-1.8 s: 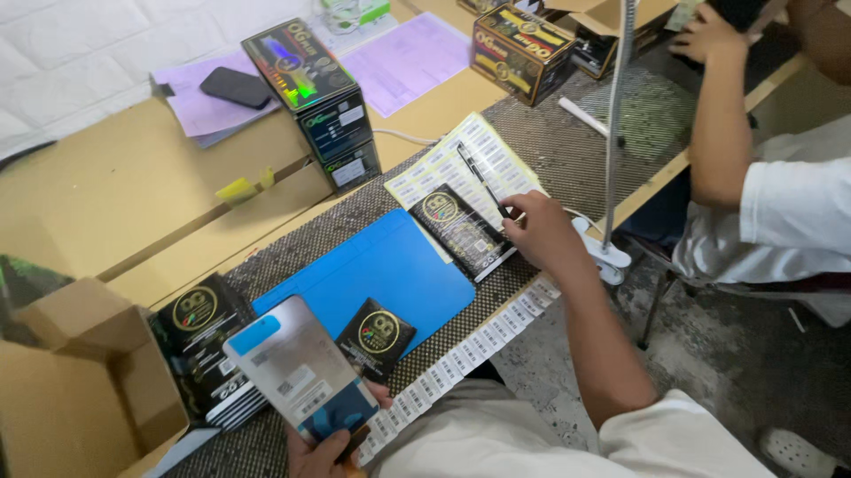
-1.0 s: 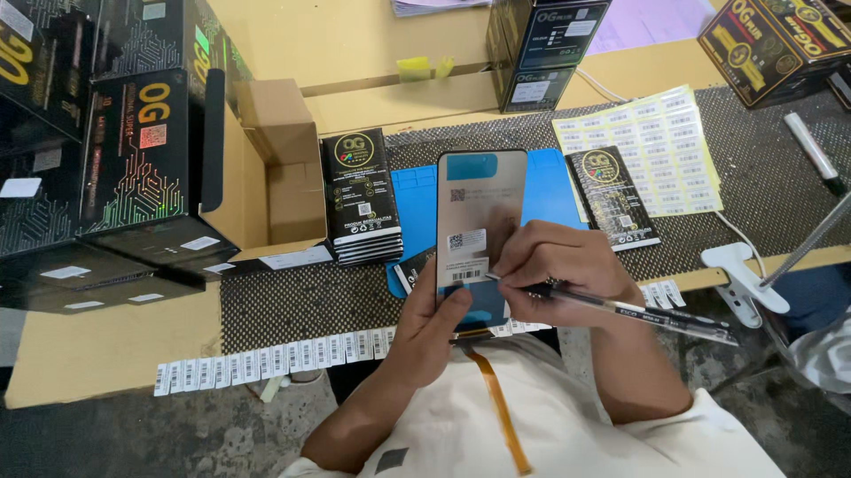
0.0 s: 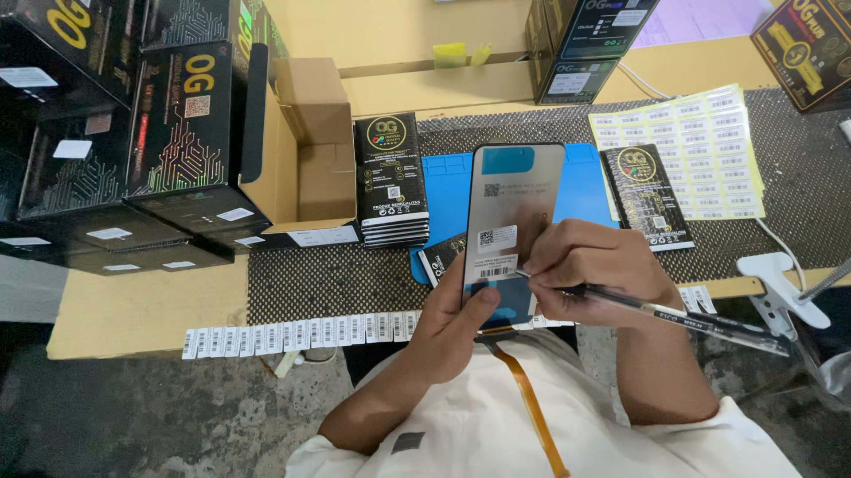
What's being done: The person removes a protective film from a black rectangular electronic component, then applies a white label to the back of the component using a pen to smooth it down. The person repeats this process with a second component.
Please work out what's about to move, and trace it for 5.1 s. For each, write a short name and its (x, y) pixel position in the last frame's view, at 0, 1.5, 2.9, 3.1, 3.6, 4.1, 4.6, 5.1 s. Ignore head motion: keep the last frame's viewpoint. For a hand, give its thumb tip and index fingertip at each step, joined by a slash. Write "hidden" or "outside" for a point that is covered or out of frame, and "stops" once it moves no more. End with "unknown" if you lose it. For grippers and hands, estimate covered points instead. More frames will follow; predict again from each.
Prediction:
black and clear pen: (652, 311) (694, 204) stops
phone display panel with orange flex cable: (512, 235) (463, 234) (656, 211) (661, 211) (564, 215) hidden hidden hidden
black OG packaging sleeve: (443, 256) (443, 256) (505, 269) (506, 271) (518, 245) (548, 211) (639, 193) (642, 193)
left hand: (492, 291)/(497, 237) (483, 296)/(464, 235) (513, 296)/(502, 225) (512, 293)/(504, 228) (527, 281)/(490, 211) (505, 277)/(465, 209) (415, 263)/(391, 220) (408, 260)/(388, 225)
right hand: (527, 282)/(542, 291) (615, 267)/(608, 228) (650, 253)/(671, 211) (653, 252)/(679, 212) (582, 255)/(575, 219) (553, 250)/(556, 210) (637, 209)/(672, 188) (620, 228)/(676, 196)

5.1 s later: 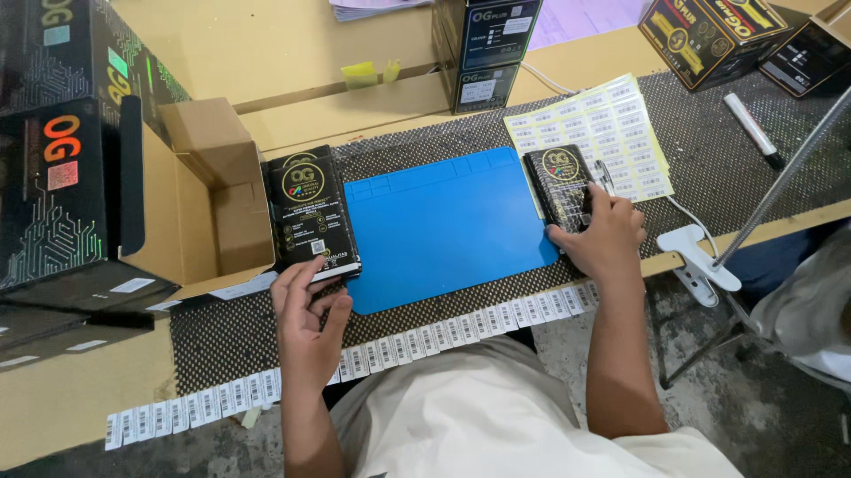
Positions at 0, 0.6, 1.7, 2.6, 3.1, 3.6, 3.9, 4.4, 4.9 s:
black OG packaging sleeve: (311, 214) (341, 260) (455, 303) (398, 249) (425, 303) stops
phone display panel with orange flex cable: hidden hidden (531, 273) (557, 230) (532, 261) (419, 221) (379, 203) (373, 214) (375, 206)
left hand: (345, 296)/(320, 262) (329, 299)/(318, 299) (430, 341)/(404, 297) (399, 308)/(406, 282) (427, 315)/(436, 289) (433, 329)/(416, 233) (423, 313)/(391, 222) (419, 325)/(392, 241) (408, 289)/(390, 220)
right hand: (552, 225)/(597, 186) (539, 233)/(567, 194) (528, 304)/(499, 306) (623, 230)/(609, 229) (590, 235)/(587, 241) (527, 220)/(494, 261) (431, 317)/(422, 306) (428, 307)/(421, 324) (407, 317)/(404, 319)

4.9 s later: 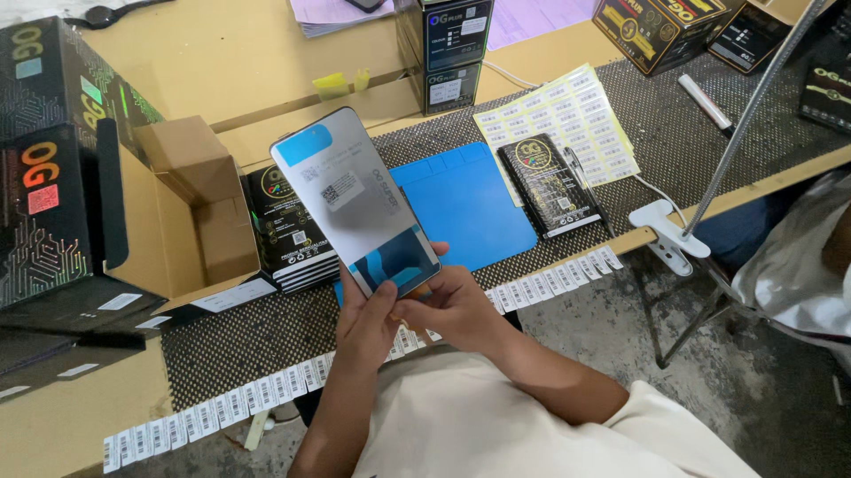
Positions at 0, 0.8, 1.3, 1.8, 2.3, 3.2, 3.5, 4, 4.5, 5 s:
phone display panel with orange flex cable: (355, 204) (292, 196) (340, 208) (344, 213) (359, 204) (410, 259) (446, 286) (447, 288) (409, 234) (423, 238)
left hand: (392, 280)/(371, 218) (333, 268)/(321, 208) (365, 285)/(370, 217) (415, 316)/(375, 237) (404, 269)/(362, 224) (419, 330)/(416, 240) (445, 355)/(442, 262) (443, 365)/(432, 261) (409, 299)/(371, 224) (453, 323)/(451, 289)
right hand: (395, 310)/(393, 312) (423, 388)/(417, 380) (405, 363)/(397, 342) (405, 363)/(396, 345) (385, 307)/(407, 212) (427, 329)/(410, 315) (462, 261)/(437, 229) (489, 252)/(416, 185) (424, 230)/(445, 159) (417, 221)/(395, 176)

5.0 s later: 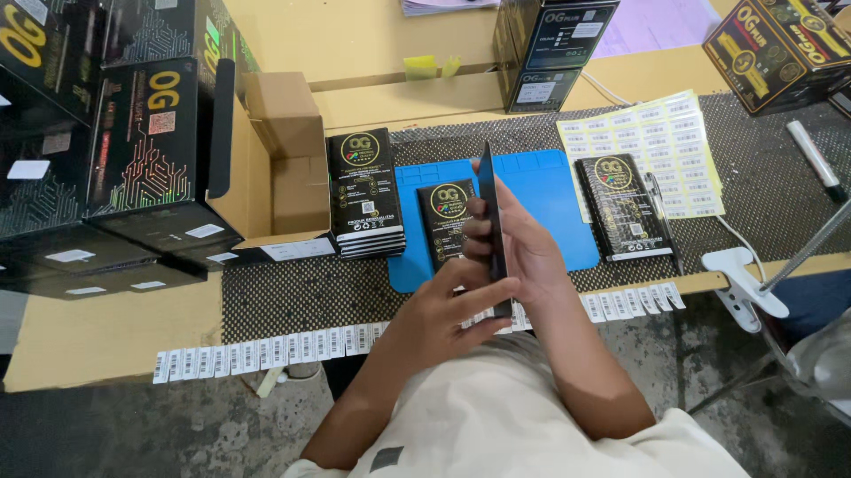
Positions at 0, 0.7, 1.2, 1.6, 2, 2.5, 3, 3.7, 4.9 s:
phone display panel with orange flex cable: (495, 228) (483, 298) (469, 329) (469, 296) (483, 249) (441, 163) (481, 69) (345, 36) (428, 123)
clear printed protective film: hidden hidden hidden hidden hidden (441, 163) (481, 69) (375, 190) (472, 235)
left hand: (509, 319)/(520, 284) (518, 359)/(510, 356) (463, 300)/(455, 294) (429, 296)/(431, 265) (494, 312)/(493, 307) (390, 208)/(388, 187) (418, 145)/(422, 122) (287, 139)/(291, 136) (349, 223)/(359, 203)
right hand: (491, 211)/(474, 162) (485, 285)/(453, 201) (466, 327)/(426, 230) (468, 296)/(449, 204) (473, 229)/(484, 172) (528, 153)/(521, 138) (556, 52)/(558, 55) (467, 231)/(474, 224) (569, 207)/(550, 213)

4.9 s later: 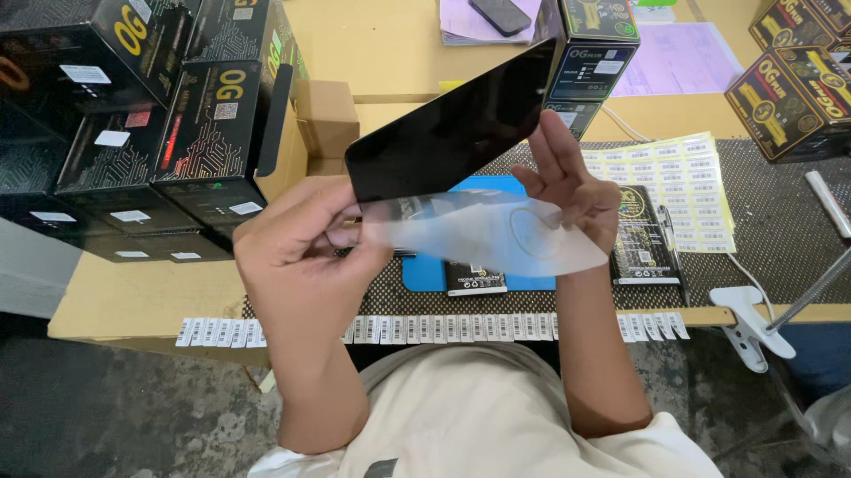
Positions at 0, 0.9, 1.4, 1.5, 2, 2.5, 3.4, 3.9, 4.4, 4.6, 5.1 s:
phone display panel with orange flex cable: (452, 129) (473, 145) (492, 156) (492, 159) (500, 174) (500, 182) (497, 180) (496, 180) (499, 186) stops
clear printed protective film: (481, 232) (470, 275) (490, 287) (492, 290) (499, 302) (495, 310) (493, 310) (492, 305) (499, 306) stops
left hand: (373, 204)/(384, 184) (370, 209)/(364, 211) (382, 224)/(389, 197) (385, 227)/(389, 208) (378, 240)/(382, 236) (383, 250)/(358, 271) (384, 239)/(361, 263) (381, 240)/(352, 266) (388, 243)/(381, 246) (392, 241)/(380, 244) (392, 242)/(387, 238)
right hand: (576, 220)/(558, 226) (580, 290)/(581, 283) (603, 295)/(592, 286) (604, 297)/(594, 289) (613, 301)/(600, 295) (616, 312)/(602, 305) (606, 309)/(599, 309) stops

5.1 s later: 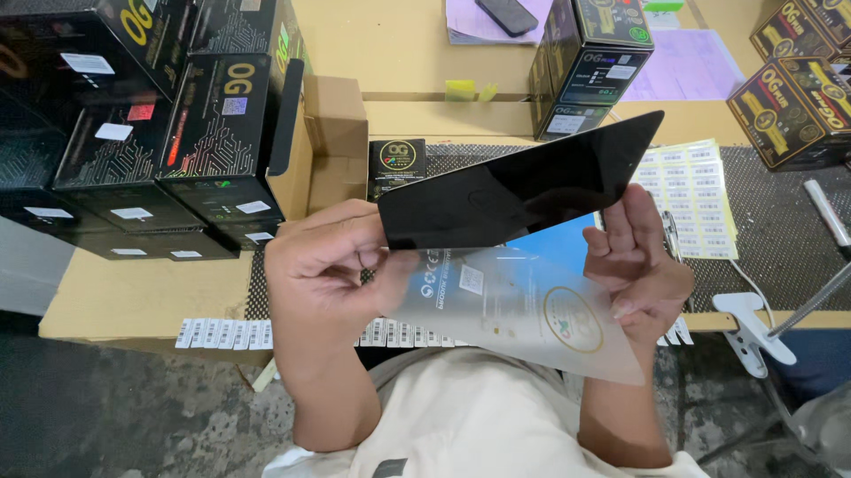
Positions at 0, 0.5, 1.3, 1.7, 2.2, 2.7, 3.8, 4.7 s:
phone display panel with orange flex cable: (519, 189) (512, 185) (498, 195) (488, 203) (504, 232) (508, 241) (525, 253) (499, 213)
clear printed protective film: (519, 308) (516, 297) (491, 272) (496, 207) (504, 232) (508, 241) (530, 253) (499, 213)
left hand: (415, 243)/(410, 239) (399, 243)/(373, 265) (409, 225)/(418, 206) (412, 230)/(414, 210) (412, 232)/(411, 190) (416, 213)/(416, 208) (432, 232)/(437, 228) (459, 275)/(452, 270)
right hand: (624, 317)/(613, 310) (615, 307)/(606, 303) (605, 288)/(599, 284) (615, 235)/(623, 231) (599, 274)/(597, 259) (603, 273)/(603, 265) (637, 268)/(641, 269) (598, 206)/(574, 175)

